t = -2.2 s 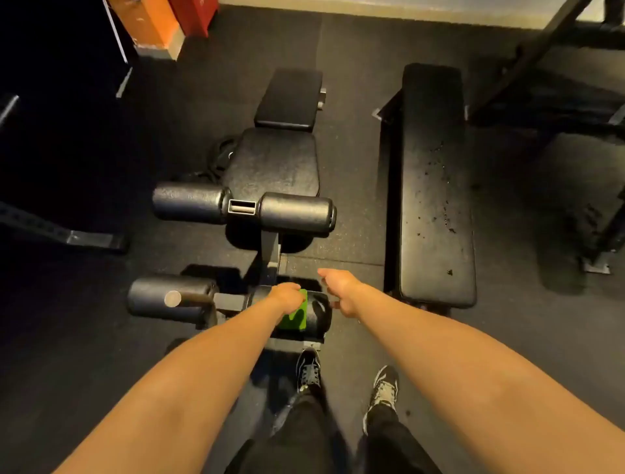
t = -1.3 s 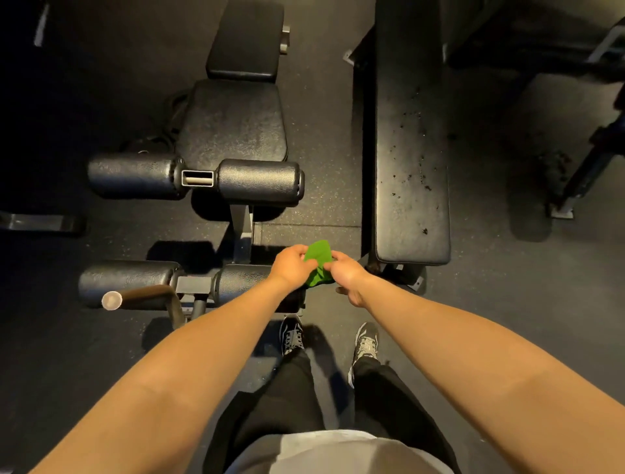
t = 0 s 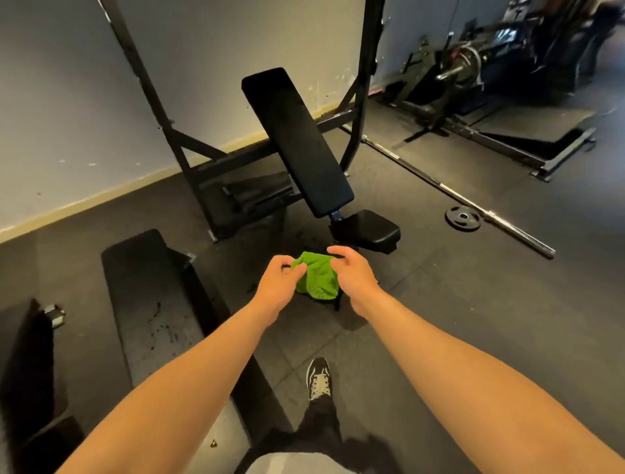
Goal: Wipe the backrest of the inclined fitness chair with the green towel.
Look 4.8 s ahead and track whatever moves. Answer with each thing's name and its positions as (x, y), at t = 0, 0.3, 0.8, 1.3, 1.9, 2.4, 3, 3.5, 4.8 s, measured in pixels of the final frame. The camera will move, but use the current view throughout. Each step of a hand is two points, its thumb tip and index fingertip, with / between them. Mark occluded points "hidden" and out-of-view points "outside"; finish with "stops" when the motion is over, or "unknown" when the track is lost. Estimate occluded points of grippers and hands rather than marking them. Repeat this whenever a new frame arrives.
green towel: (316, 276) (293, 189) (277, 113) (265, 71) (257, 61) hidden hidden (269, 67) (271, 64)
left hand: (304, 264)/(299, 263) (277, 179)/(275, 173) (266, 105)/(271, 103) (262, 69)/(263, 66) (248, 66)/(250, 64) (255, 74)/(254, 77) stops
right hand: (334, 260)/(326, 248) (308, 175)/(302, 168) (288, 103)/(289, 100) (265, 67)/(266, 63) (260, 60)/(259, 55) (257, 67)/(254, 68) (255, 66)/(253, 72) (272, 64)/(270, 68) (274, 71)/(271, 64)

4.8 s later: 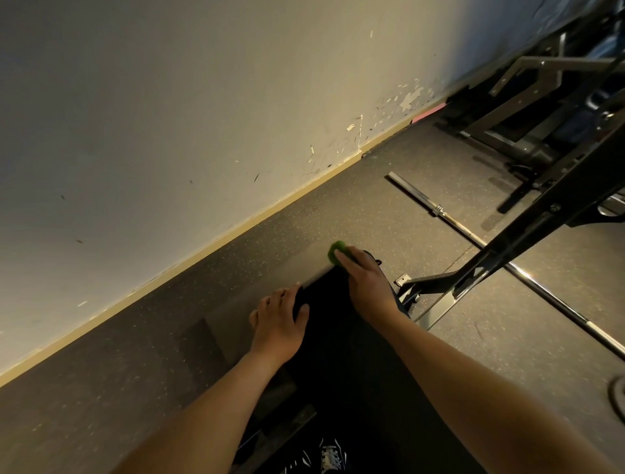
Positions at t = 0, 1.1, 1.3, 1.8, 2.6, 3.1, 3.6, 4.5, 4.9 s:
green towel: (340, 252) (364, 260) (315, 284) (345, 268) (300, 295) (302, 285) (255, 338) (274, 360) (258, 335)
left hand: (305, 302)/(297, 283) (310, 311)/(298, 281) (308, 313)/(298, 284) (308, 314)/(299, 282) (283, 342)/(267, 313) (265, 359)/(257, 328) (243, 347)/(248, 331) (284, 368)/(275, 361) (263, 340)/(247, 329)
right hand: (348, 277)/(338, 252) (359, 280)/(361, 255) (318, 308)/(311, 284) (347, 285)/(345, 261) (307, 312)/(297, 288) (305, 301)/(300, 277) (253, 373)/(248, 338) (311, 363)/(297, 320) (321, 373)/(300, 331)

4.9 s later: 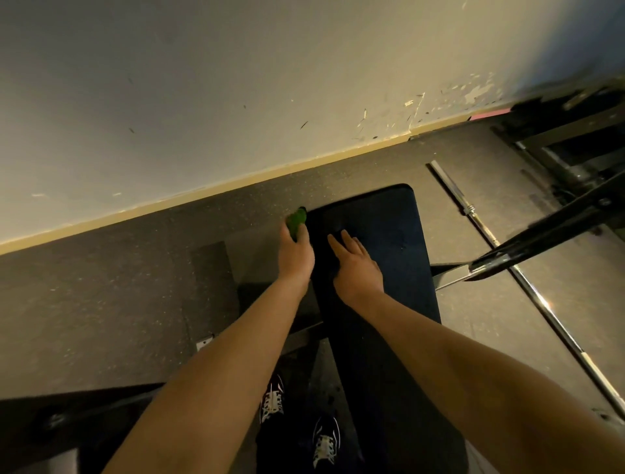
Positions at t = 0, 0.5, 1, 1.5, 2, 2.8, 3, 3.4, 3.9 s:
green towel: (296, 222) (299, 257) (297, 245) (297, 243) (306, 270) (314, 219) (341, 208) (346, 200) (405, 185)
left hand: (301, 225)/(286, 217) (304, 262)/(300, 261) (298, 250)/(299, 251) (298, 246)/(295, 245) (303, 271)/(307, 268) (316, 244)/(300, 212) (333, 243)/(322, 207) (333, 236)/(324, 208) (369, 229)/(366, 193)
right hand: (341, 273)/(333, 232) (342, 273)/(333, 234) (343, 277)/(333, 235) (342, 277)/(333, 235) (328, 271)/(327, 244) (321, 247)/(312, 214) (355, 229)/(347, 201) (345, 221)/(339, 198) (409, 202)/(410, 174)

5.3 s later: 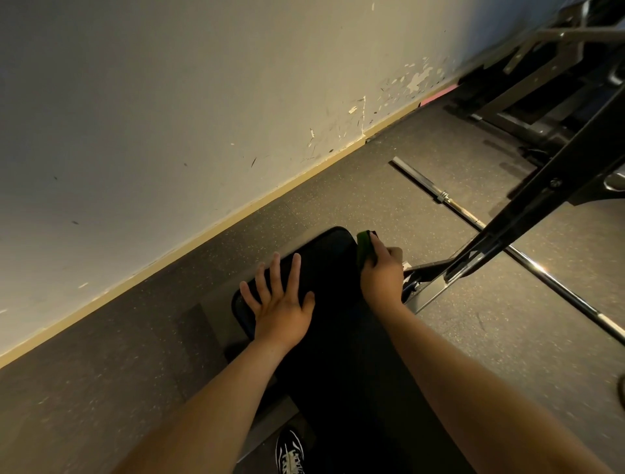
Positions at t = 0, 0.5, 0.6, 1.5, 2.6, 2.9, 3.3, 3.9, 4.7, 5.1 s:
green towel: (365, 245) (323, 266) (360, 243) (344, 234) (241, 300) (231, 325) (244, 325) (215, 324) (247, 343) (242, 333)
left hand: (311, 291)/(295, 253) (312, 293)/(297, 254) (313, 293)/(296, 254) (297, 304)/(287, 257) (244, 345)/(243, 318) (246, 358)/(247, 333) (238, 360)/(222, 336) (211, 333)/(199, 315) (243, 350)/(250, 340) (239, 339)/(242, 326)
right hand: (370, 255)/(375, 232) (333, 281)/(330, 253) (363, 261)/(365, 234) (345, 249)/(346, 223) (256, 319)/(239, 290) (246, 332)/(225, 314) (255, 336)/(239, 312) (267, 336)/(255, 306) (271, 343)/(259, 309) (276, 353)/(264, 316)

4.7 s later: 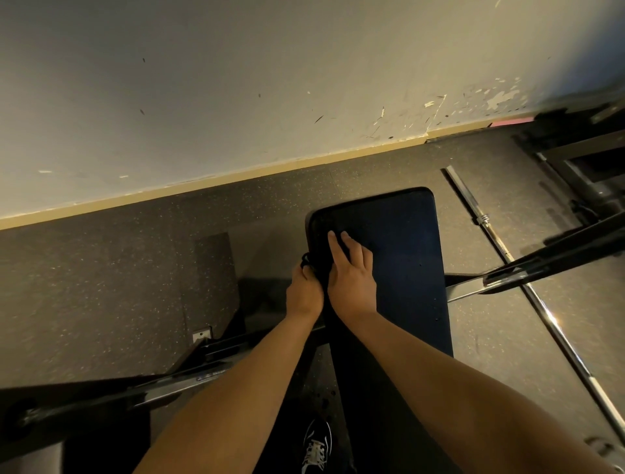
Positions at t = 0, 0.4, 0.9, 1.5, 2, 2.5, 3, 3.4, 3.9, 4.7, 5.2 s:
green towel: (307, 262) (306, 251) (304, 260) (314, 283) (325, 248) (344, 235) (351, 210) (330, 221) (345, 240) (383, 231) (440, 245)
left hand: (304, 266)/(307, 262) (305, 254)/(305, 246) (299, 263)/(300, 255) (315, 289)/(320, 274) (314, 267)/(314, 240) (324, 261)/(321, 221) (321, 250)/(300, 216) (316, 263)/(302, 229) (333, 257)/(338, 217) (372, 279)/(358, 228) (376, 279)/(361, 227)
right hand: (334, 267)/(335, 232) (335, 278)/(337, 241) (338, 285)/(340, 252) (333, 290)/(336, 257) (338, 268)/(332, 243) (352, 265)/(341, 227) (351, 235)/(353, 200) (337, 239)/(332, 210) (348, 268)/(345, 234) (383, 264)/(384, 226) (430, 268)/(451, 240)

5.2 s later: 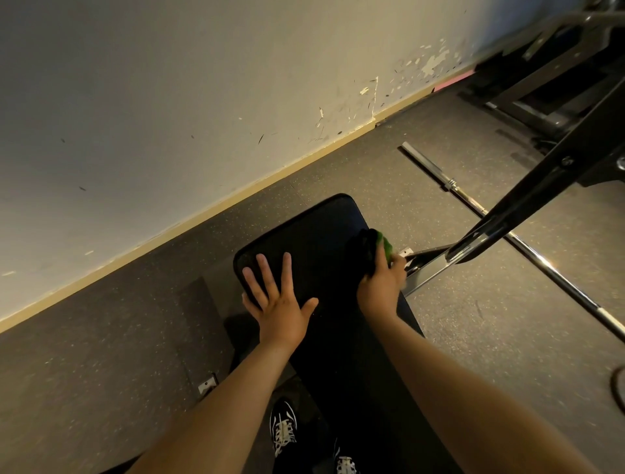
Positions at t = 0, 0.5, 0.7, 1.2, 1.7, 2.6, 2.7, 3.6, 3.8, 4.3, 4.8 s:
green towel: (374, 245) (370, 236) (355, 244) (363, 241) (304, 277) (356, 272) (323, 278) (323, 295) (378, 278) (347, 288) (367, 288)
left hand: (318, 300)/(285, 255) (317, 300)/(286, 256) (317, 300)/(286, 256) (310, 303)/(284, 262) (298, 322)/(280, 279) (300, 316)/(280, 285) (300, 317)/(280, 285) (311, 332)/(305, 303) (312, 337)/(305, 302) (314, 337)/(312, 305) (313, 335)/(312, 307)
right hand: (370, 271)/(383, 237) (368, 258)/(377, 226) (342, 271)/(357, 234) (375, 254)/(374, 230) (308, 302)/(306, 270) (354, 289)/(361, 262) (326, 295)/(325, 267) (343, 308)/(329, 292) (387, 295)/(382, 272) (357, 304)/(350, 281) (366, 307)/(370, 280)

